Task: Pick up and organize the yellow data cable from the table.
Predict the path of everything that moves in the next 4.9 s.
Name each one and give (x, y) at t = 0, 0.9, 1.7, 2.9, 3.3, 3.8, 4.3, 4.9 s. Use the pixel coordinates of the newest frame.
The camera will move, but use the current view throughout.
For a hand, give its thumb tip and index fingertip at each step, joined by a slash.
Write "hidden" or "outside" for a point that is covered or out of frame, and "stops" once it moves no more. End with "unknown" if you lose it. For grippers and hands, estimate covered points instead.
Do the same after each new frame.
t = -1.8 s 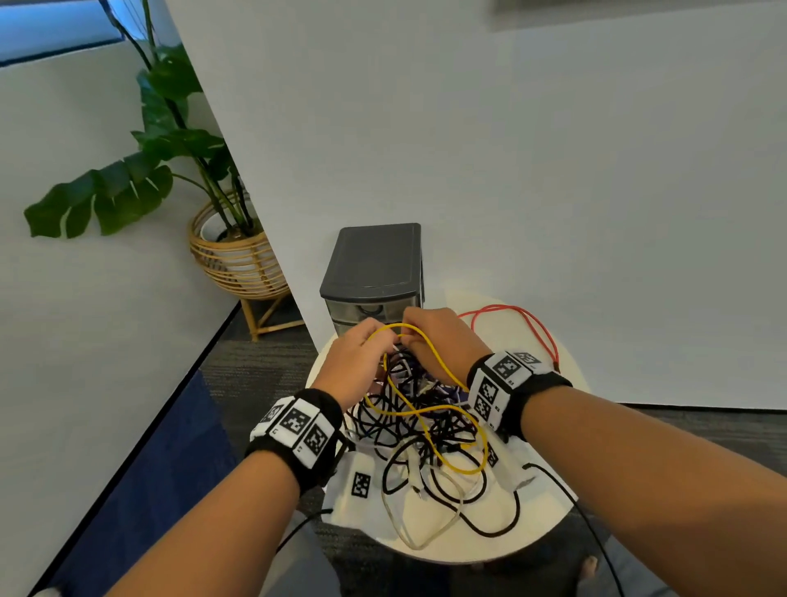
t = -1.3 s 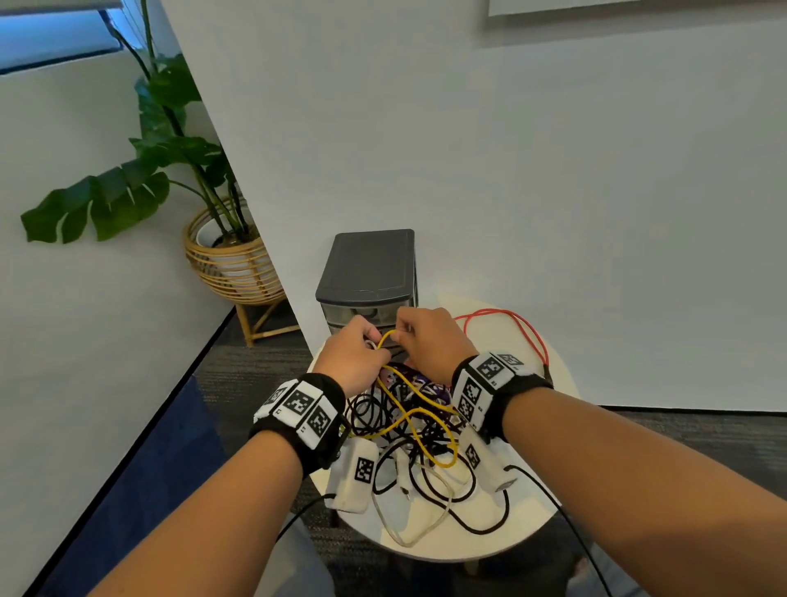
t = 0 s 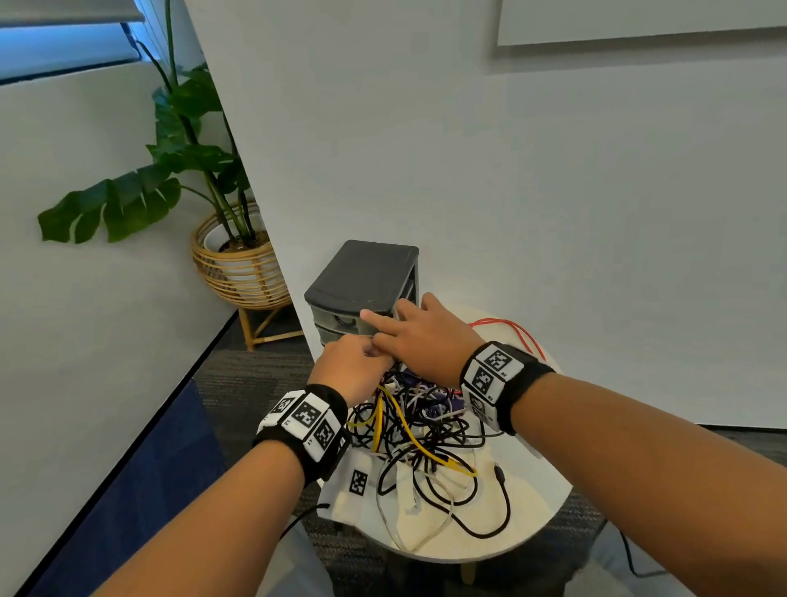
yellow data cable: (400, 416) (423, 405) (437, 323) (422, 372) (406, 372) (427, 348) (493, 327) (543, 324)
left hand: (390, 354)/(389, 370) (399, 354)/(396, 370) (406, 359)/(394, 381) (399, 362)/(393, 380) (398, 358)/(396, 373) (395, 361)/(392, 380) (389, 369)/(387, 384) (402, 368)/(401, 378)
right hand: (403, 361)/(370, 339) (426, 346)/(401, 332) (493, 273)/(480, 278) (451, 312)/(440, 314) (429, 366)/(414, 350) (460, 286)/(465, 305) (483, 250)/(472, 271) (538, 227)/(512, 241)

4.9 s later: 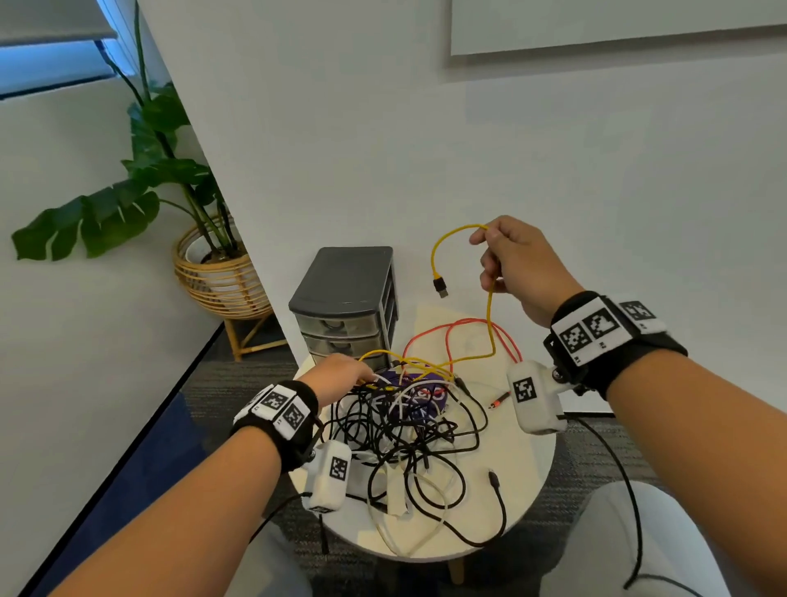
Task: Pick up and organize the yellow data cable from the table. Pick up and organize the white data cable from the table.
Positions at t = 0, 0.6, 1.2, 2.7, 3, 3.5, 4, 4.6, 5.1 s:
yellow data cable: (489, 322) (427, 332) (464, 280) (427, 376) stops
white data cable: (412, 391) (412, 391) (412, 391) (412, 391) (408, 388) (381, 356) (400, 320) (381, 389) (392, 402)
tangle of black cables: (400, 427) (408, 428) (408, 428) (408, 439) (410, 444) (397, 445) (390, 431) (397, 444) (393, 446)
left hand: (375, 372)/(376, 381) (392, 271)/(412, 268) (402, 306)/(401, 272) (398, 393)/(405, 375) (407, 411)/(400, 390) (392, 413)/(383, 418) (378, 399)/(374, 403) (387, 418)/(382, 419) (380, 389)/(370, 413)
right hand: (497, 228)/(473, 243) (393, 350)/(396, 281) (488, 287)/(484, 302) (426, 373)/(425, 359) (428, 373)/(431, 383) (397, 310)/(391, 326) (448, 247)/(440, 253) (433, 319)/(422, 302) (428, 391)/(411, 407)

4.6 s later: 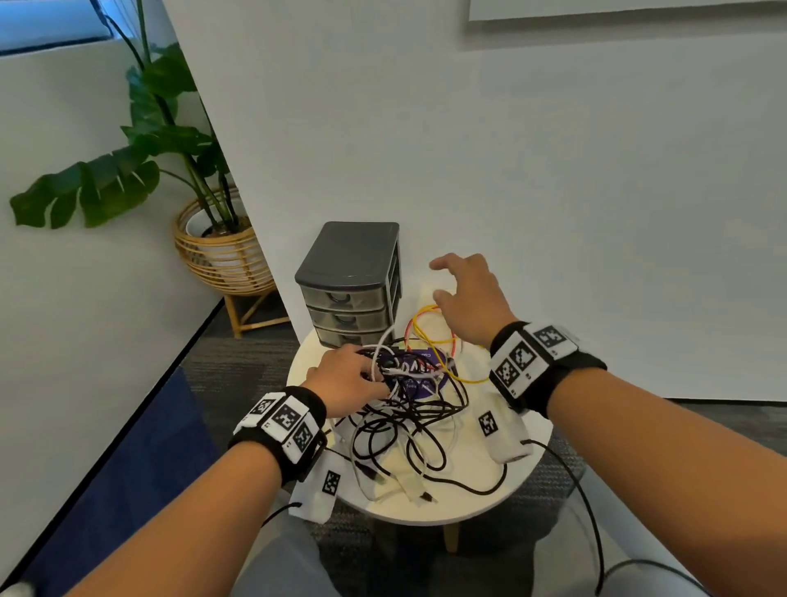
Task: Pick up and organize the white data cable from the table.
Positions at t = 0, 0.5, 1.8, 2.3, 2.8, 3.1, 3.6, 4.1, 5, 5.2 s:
white data cable: (387, 359) (398, 372) (400, 374) (412, 365) (407, 357) (401, 345) (413, 346) (406, 359) (403, 363) (389, 371)
tangle of black cables: (403, 412) (399, 414) (388, 417) (397, 397) (396, 410) (389, 404) (393, 404) (398, 407) (384, 400) (382, 405)
left hand: (393, 389)/(387, 390) (386, 361)/(375, 384) (375, 378)/(383, 373) (383, 365)/(388, 353) (408, 371)/(408, 340) (401, 369)/(394, 325) (403, 363)/(401, 370) (407, 366)/(402, 373) (384, 368)/(389, 349) (384, 364)/(384, 349)
right hand: (440, 293)/(429, 276) (433, 364)/(416, 379) (406, 386)/(412, 396) (430, 357)/(418, 362) (401, 341)/(391, 340) (416, 311)/(409, 288) (440, 323)/(424, 314) (401, 344)/(406, 351) (421, 339)/(415, 348) (398, 374)/(411, 380)

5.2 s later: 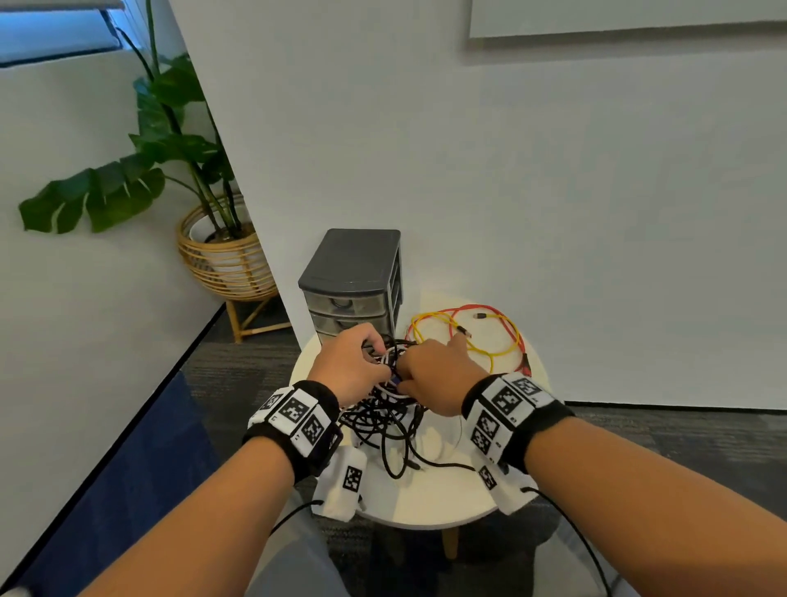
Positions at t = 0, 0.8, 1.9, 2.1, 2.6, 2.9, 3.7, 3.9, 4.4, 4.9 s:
white data cable: (391, 375) (401, 376) (405, 381) (409, 385) (420, 385) (428, 379) (425, 372) (415, 362) (405, 361) (394, 379)
left hand: (385, 369)/(385, 354) (384, 364)/(395, 344) (381, 353)/(388, 330) (377, 353)/(388, 333) (382, 367)/(395, 356) (387, 358)/(388, 360) (384, 364)/(395, 356) (393, 359)/(398, 349) (377, 346)/(395, 322) (389, 335)/(395, 327)
right hand: (400, 379)/(412, 385) (413, 371)/(423, 381) (420, 385)/(430, 391) (420, 402)/(421, 393) (434, 368)/(430, 376) (444, 364)/(444, 349) (438, 353)/(426, 339) (414, 341)/(406, 339) (405, 343)/(399, 339) (413, 405)/(416, 416)

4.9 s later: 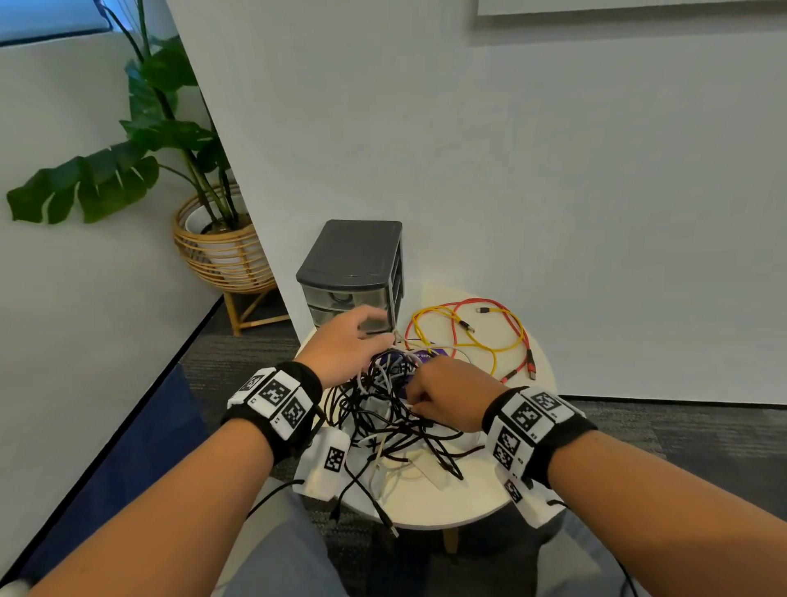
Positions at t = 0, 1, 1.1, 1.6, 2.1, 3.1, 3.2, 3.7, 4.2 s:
white data cable: (396, 375) (388, 356) (387, 358) (414, 383) (450, 353) (463, 350) (439, 360) (409, 365) (403, 373)
tangle of black cables: (387, 409) (381, 404) (378, 403) (404, 425) (408, 415) (389, 408) (381, 401) (374, 404) (372, 404)
left hand: (391, 330)/(397, 322) (340, 315)/(355, 332) (340, 312)/(352, 332) (422, 393)/(419, 382) (407, 368)/(405, 376) (379, 357)/(382, 336) (348, 328)/(356, 322) (342, 352)/(356, 360) (344, 362)/(345, 364)
right hand: (415, 403)/(418, 414) (433, 370)/(419, 371) (422, 390)/(415, 397) (423, 381)/(426, 396) (508, 325)/(498, 322) (532, 286)/(527, 295) (499, 313)/(508, 332) (434, 349)/(414, 334) (416, 341)/(396, 347)

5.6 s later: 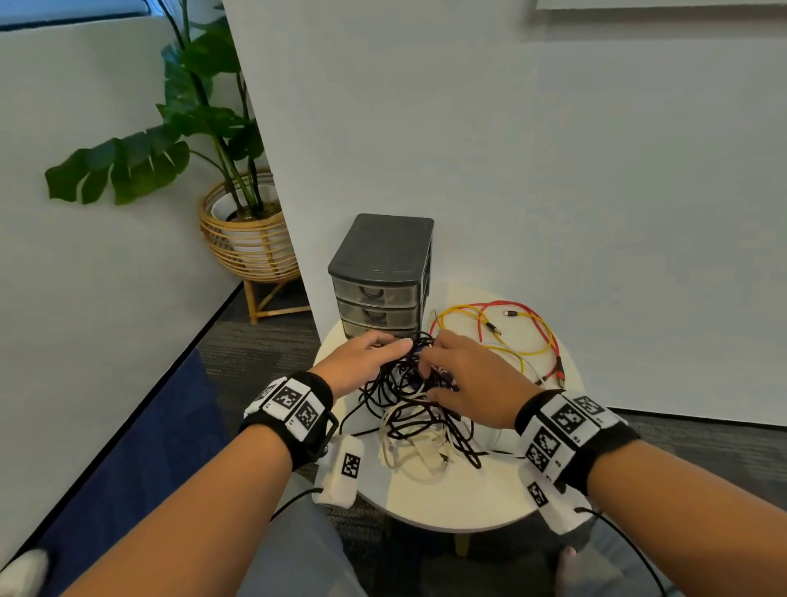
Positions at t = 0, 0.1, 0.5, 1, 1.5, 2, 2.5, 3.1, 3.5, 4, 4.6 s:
white data cable: (412, 418) (410, 422) (410, 419) (413, 419) (414, 431) (415, 423) (416, 427) (418, 406) (429, 347) (425, 324) (455, 339)
tangle of black cables: (408, 394) (406, 398) (406, 394) (407, 388) (410, 389) (413, 391) (408, 397) (429, 406) (431, 397) (433, 395) (436, 390)
left hand: (410, 338)/(400, 336) (412, 349)/(395, 337) (400, 369)/(396, 345) (392, 368)/(394, 365) (389, 387)/(387, 349) (400, 417)/(404, 353) (403, 388)/(403, 339) (412, 371)/(402, 372) (409, 355)/(399, 367) (398, 341)/(409, 362) (412, 340)/(406, 350)
right hand: (426, 393)/(424, 377) (431, 383)/(422, 369) (432, 396)/(413, 399) (431, 396)/(422, 414) (425, 415)/(423, 405) (425, 393)/(409, 388) (412, 379)/(412, 371) (428, 376)/(426, 356) (448, 338)/(452, 324) (434, 312)/(438, 324) (486, 281)/(491, 288)

